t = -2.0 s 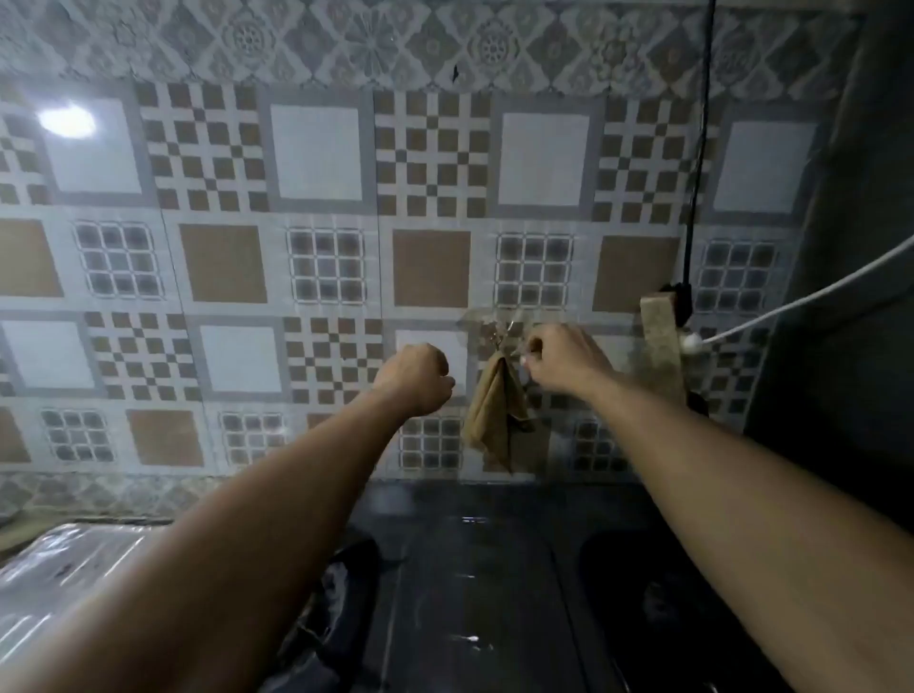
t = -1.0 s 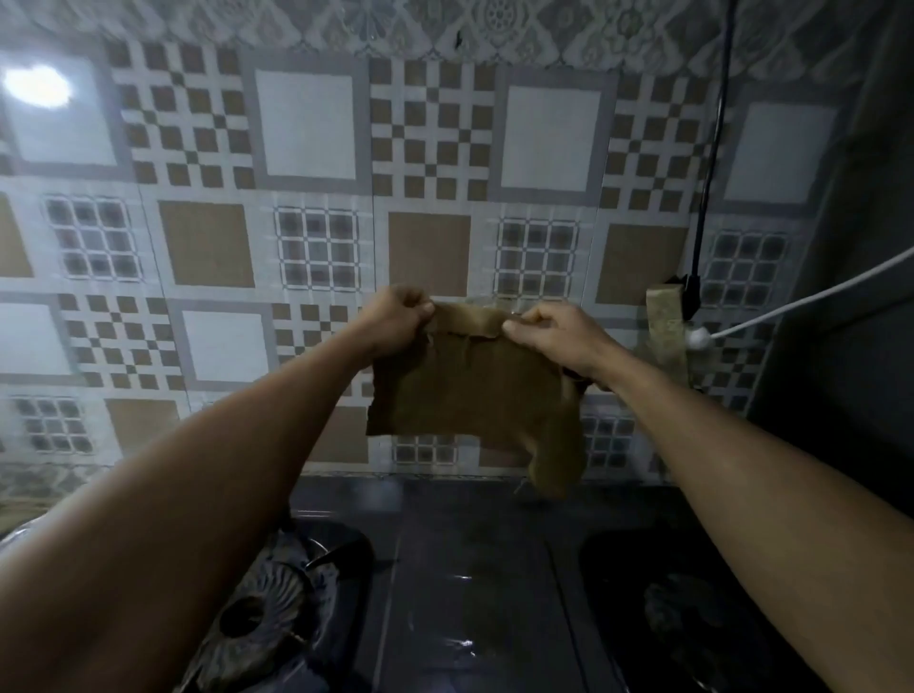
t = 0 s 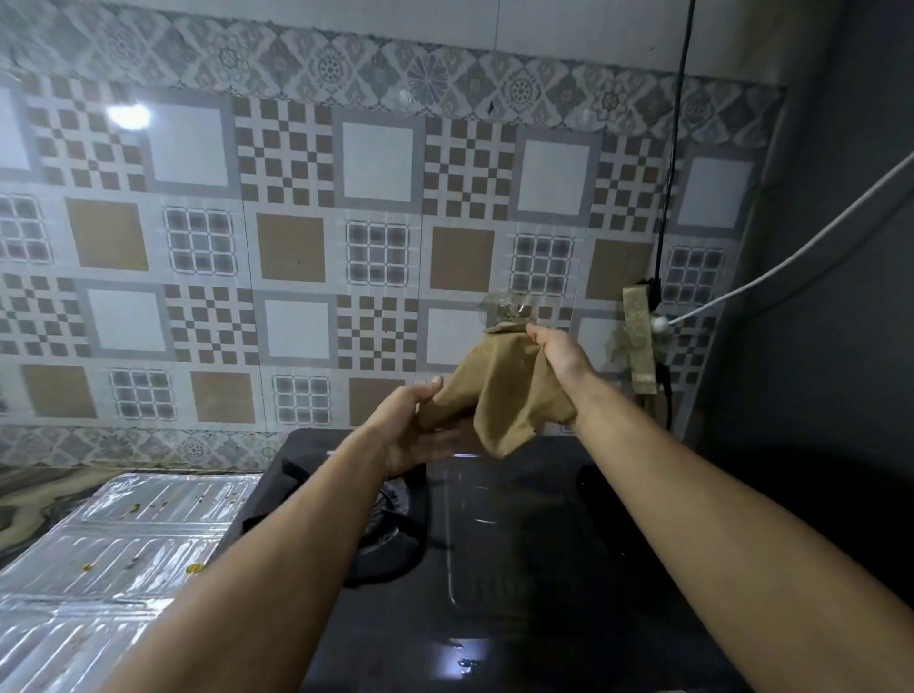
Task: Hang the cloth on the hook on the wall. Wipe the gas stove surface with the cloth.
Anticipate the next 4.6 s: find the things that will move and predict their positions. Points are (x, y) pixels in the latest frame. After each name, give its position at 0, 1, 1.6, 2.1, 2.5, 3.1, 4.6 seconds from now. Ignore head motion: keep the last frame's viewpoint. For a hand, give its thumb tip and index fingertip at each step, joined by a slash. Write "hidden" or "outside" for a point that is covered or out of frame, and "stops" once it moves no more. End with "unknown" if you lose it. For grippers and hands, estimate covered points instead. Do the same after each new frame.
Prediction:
tan cloth: (503, 389) (492, 386) (517, 388) (503, 429) (515, 422) (497, 464) (307, 459)
left hand: (442, 380)/(464, 412) (443, 333)/(443, 322) (459, 334)/(457, 341) (504, 359)/(496, 374) (522, 382)/(525, 388) (343, 452)/(314, 449) (283, 459)/(245, 482)
right hand: (525, 331)/(512, 350) (560, 367)/(549, 360) (570, 348)/(569, 351) (536, 355)/(502, 379) (545, 378)/(501, 410) (468, 457)/(480, 436) (265, 463)/(263, 446)

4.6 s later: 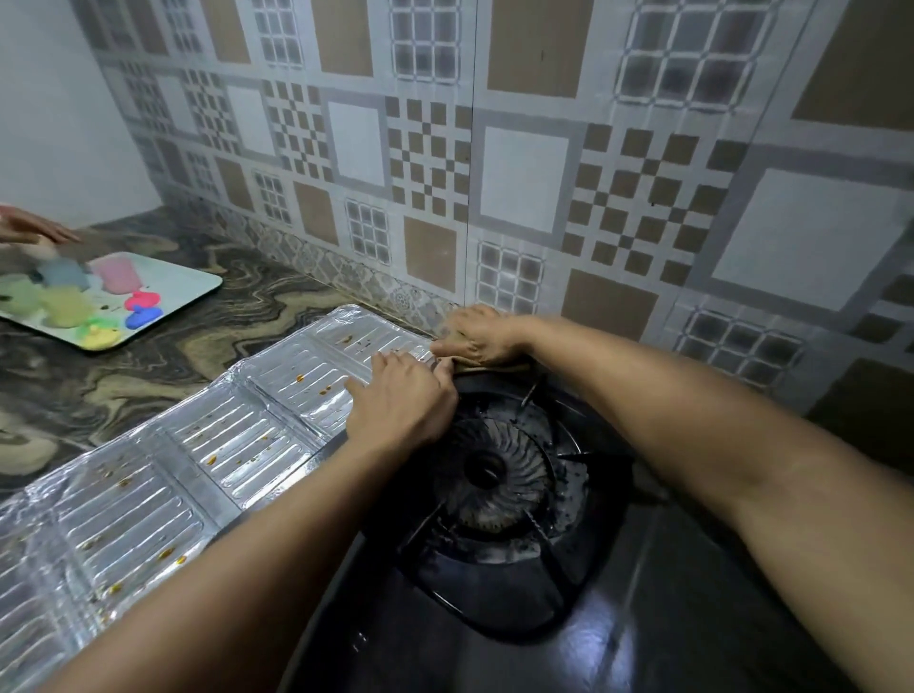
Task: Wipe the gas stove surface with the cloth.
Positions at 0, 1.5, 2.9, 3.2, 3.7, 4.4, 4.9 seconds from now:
tan cloth: (483, 361) (642, 627) (533, 355) (453, 360) (347, 426) (255, 525) (231, 559)
left hand: (440, 360)/(402, 367) (471, 372)/(438, 355) (432, 440)/(381, 441) (409, 430)/(392, 430) (250, 465)/(259, 489) (196, 558)/(251, 544) (156, 534)/(224, 544)
right hand: (431, 352)/(444, 326) (606, 641)/(630, 535) (515, 369)/(503, 344) (417, 365)/(450, 362) (329, 446)/(359, 434) (235, 544)/(264, 496) (199, 638)/(236, 507)

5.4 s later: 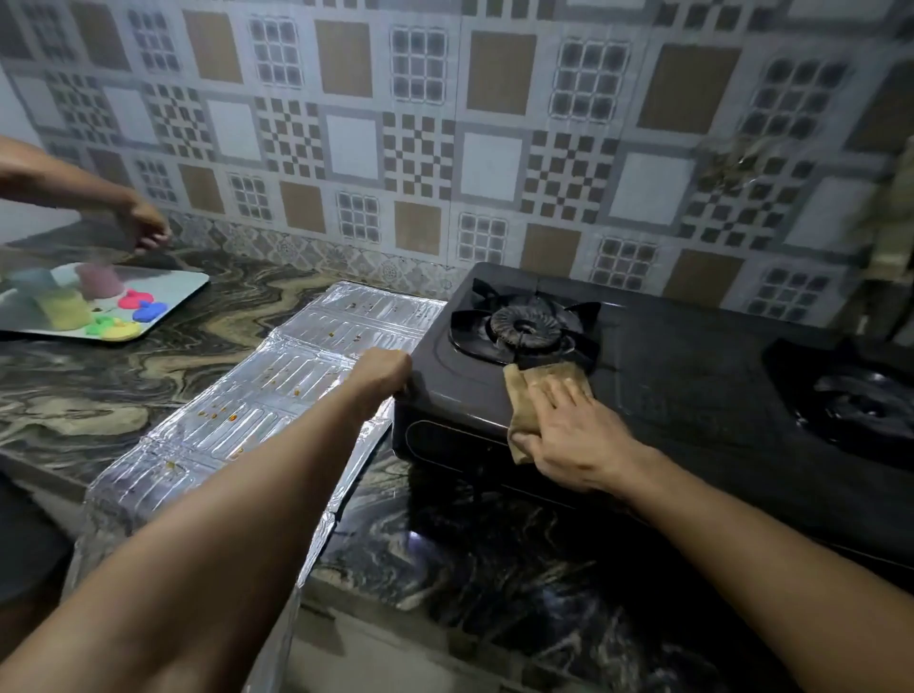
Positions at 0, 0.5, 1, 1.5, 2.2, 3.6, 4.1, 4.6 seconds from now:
tan cloth: (540, 404) (616, 423) (620, 353) (628, 297) (583, 286) (894, 355) outside outside
left hand: (413, 364)/(414, 382) (534, 327)/(527, 332) (572, 316)/(564, 317) (609, 299)/(587, 298) (594, 294)/(569, 259) (863, 358)/(837, 334) (876, 360)/(841, 321) (902, 399)/(870, 364)
right hand: (513, 427)/(533, 380) (599, 443)/(610, 392) (606, 354)/(621, 328) (613, 301)/(621, 286) (568, 292)/(565, 274) (878, 355)/(904, 342) outside outside

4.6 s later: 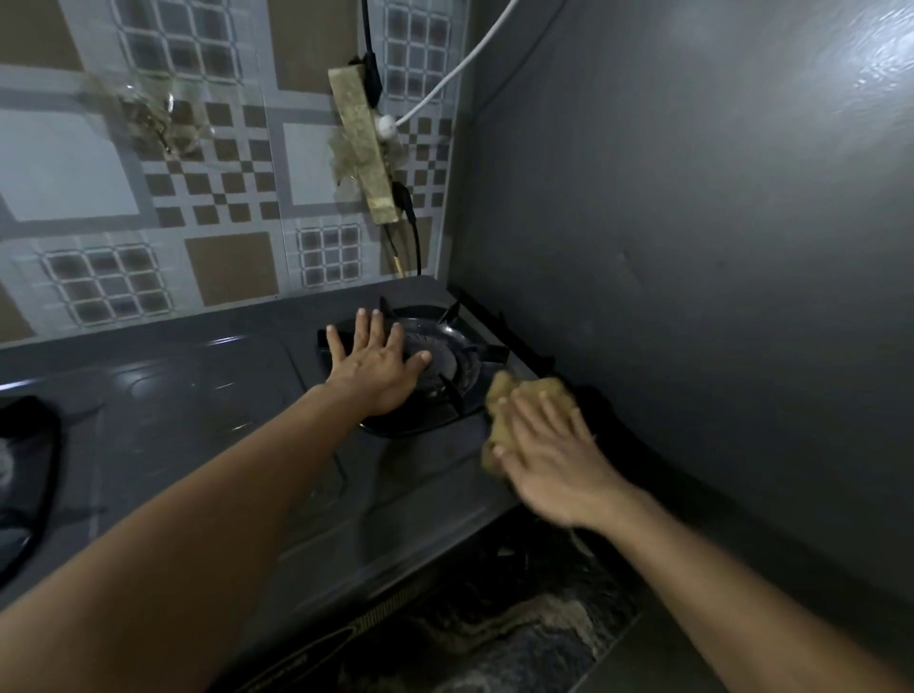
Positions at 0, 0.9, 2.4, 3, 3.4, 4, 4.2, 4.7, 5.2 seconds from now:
tan cloth: (523, 414) (513, 400) (319, 497) (261, 362) (181, 441) (139, 448) (158, 529) (146, 536) (295, 548)
left hand: (425, 350)/(398, 319) (418, 349)/(396, 320) (122, 381)/(85, 365) (7, 423)/(38, 426) outside/(16, 413) outside/(3, 407) outside outside/(6, 410) outside
right hand: (498, 443)/(503, 396) (510, 411)/(516, 368) (257, 509)/(286, 438) (195, 355)/(234, 315) (134, 472)/(129, 406) (86, 484)/(67, 425) (124, 566)/(98, 497) (62, 582)/(79, 494) (230, 558)/(261, 476)

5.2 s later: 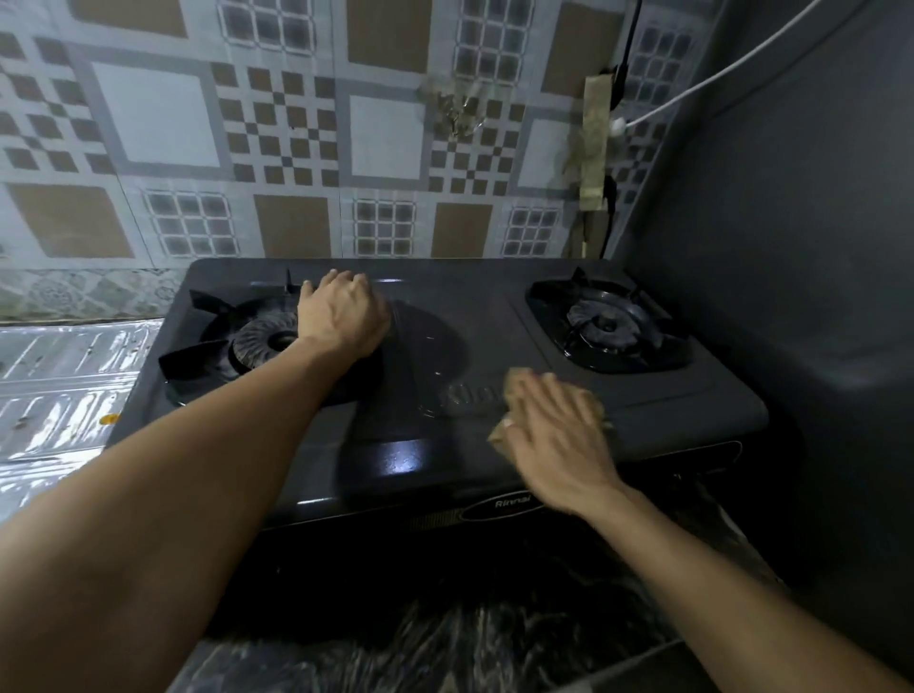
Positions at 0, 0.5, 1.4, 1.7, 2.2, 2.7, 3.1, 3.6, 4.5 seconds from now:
tan cloth: (543, 421) (509, 443) (713, 421) (713, 418) (520, 455) (330, 472) (156, 473) (214, 495) (592, 425)
left hand: (371, 292)/(360, 304) (381, 313)/(368, 325) (541, 373)/(537, 371) (542, 379)/(532, 372) (399, 395)/(394, 372) (27, 547)/(85, 550) outside/(17, 545) outside/(40, 546) (482, 394)/(469, 408)
right hand: (509, 411)/(516, 370) (497, 446)/(491, 420) (709, 396)/(694, 375) (710, 394)/(708, 369) (499, 488)/(477, 422) (285, 533)/(266, 442) (49, 561)/(79, 432) (183, 550)/(103, 499) (578, 394)/(574, 359)

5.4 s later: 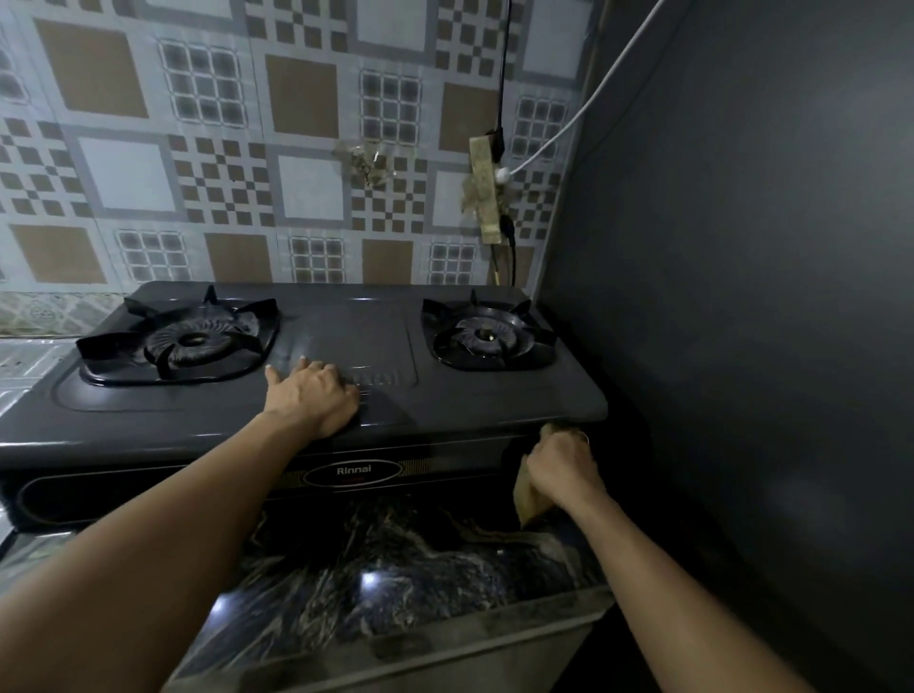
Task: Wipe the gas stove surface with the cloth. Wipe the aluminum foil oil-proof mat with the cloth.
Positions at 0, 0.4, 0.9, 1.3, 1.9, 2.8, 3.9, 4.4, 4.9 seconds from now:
tan cloth: (540, 479) (445, 482) (288, 518) (44, 539) outside outside outside outside outside
aluminum foil mat: (26, 372) (26, 372) (26, 372) (26, 372) (26, 372) outside outside outside outside
left hand: (347, 381)/(328, 386) (338, 436)/(342, 428) (237, 508)/(245, 496) (66, 549)/(68, 539) outside outside outside outside outside
right hand: (538, 444)/(553, 441) (436, 440)/(420, 453) (294, 464)/(275, 480) (185, 480)/(182, 523) outside outside outside outside outside

